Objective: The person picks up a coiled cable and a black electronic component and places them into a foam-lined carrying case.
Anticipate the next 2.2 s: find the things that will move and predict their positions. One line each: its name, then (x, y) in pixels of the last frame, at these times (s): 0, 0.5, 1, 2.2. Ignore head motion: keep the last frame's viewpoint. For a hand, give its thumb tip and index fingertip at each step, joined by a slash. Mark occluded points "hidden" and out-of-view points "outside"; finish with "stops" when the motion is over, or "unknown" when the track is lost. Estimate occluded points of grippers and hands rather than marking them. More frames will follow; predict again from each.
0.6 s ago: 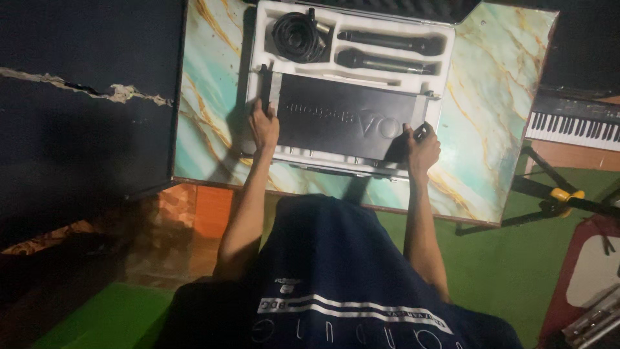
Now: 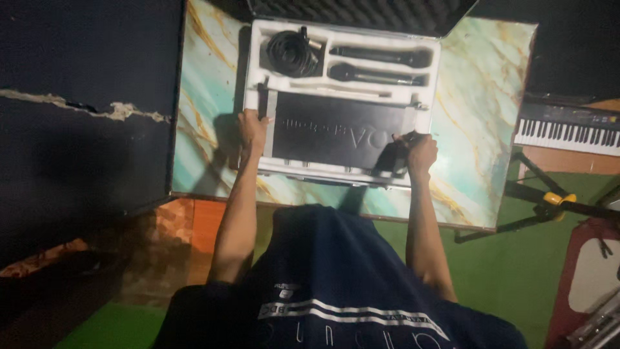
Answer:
left hand: (270, 118)/(259, 118) (272, 117)/(259, 114) (270, 118)/(261, 114) (303, 148)/(296, 126)
right hand: (401, 134)/(413, 137) (407, 131)/(413, 135) (394, 136)/(417, 136) (370, 156)/(382, 137)

